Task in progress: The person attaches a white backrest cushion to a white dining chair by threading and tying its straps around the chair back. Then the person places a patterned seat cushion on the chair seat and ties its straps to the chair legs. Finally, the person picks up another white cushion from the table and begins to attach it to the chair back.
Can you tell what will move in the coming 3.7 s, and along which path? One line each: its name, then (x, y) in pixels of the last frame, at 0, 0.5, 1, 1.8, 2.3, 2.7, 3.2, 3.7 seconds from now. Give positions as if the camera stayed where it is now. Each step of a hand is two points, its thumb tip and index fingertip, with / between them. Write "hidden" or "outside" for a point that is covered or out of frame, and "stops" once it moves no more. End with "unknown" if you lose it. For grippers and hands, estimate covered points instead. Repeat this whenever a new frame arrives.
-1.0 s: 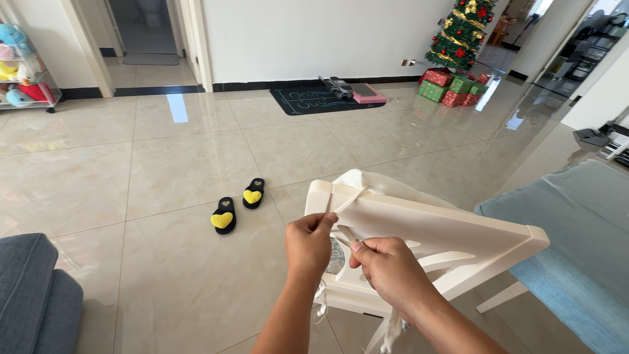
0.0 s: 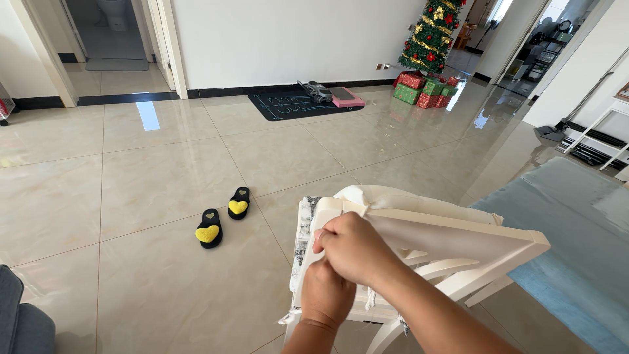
white cushion tie straps: (362, 214) (358, 222) (345, 241) (342, 253) (347, 251) (339, 254) (341, 253) (336, 244)
left hand: (346, 262)/(346, 265) (342, 247)/(329, 234) (337, 248)/(332, 260) (338, 245)/(330, 262) (338, 239)/(329, 260) (333, 250)/(324, 260) (336, 247)/(324, 261) (331, 236)/(334, 258)
right hand: (322, 235)/(323, 253) (281, 234)/(289, 256) (358, 239)/(353, 239) (337, 266)/(337, 269) (398, 275)/(394, 288) (394, 296)/(383, 270) (338, 263)/(329, 258) (347, 243)/(343, 263)

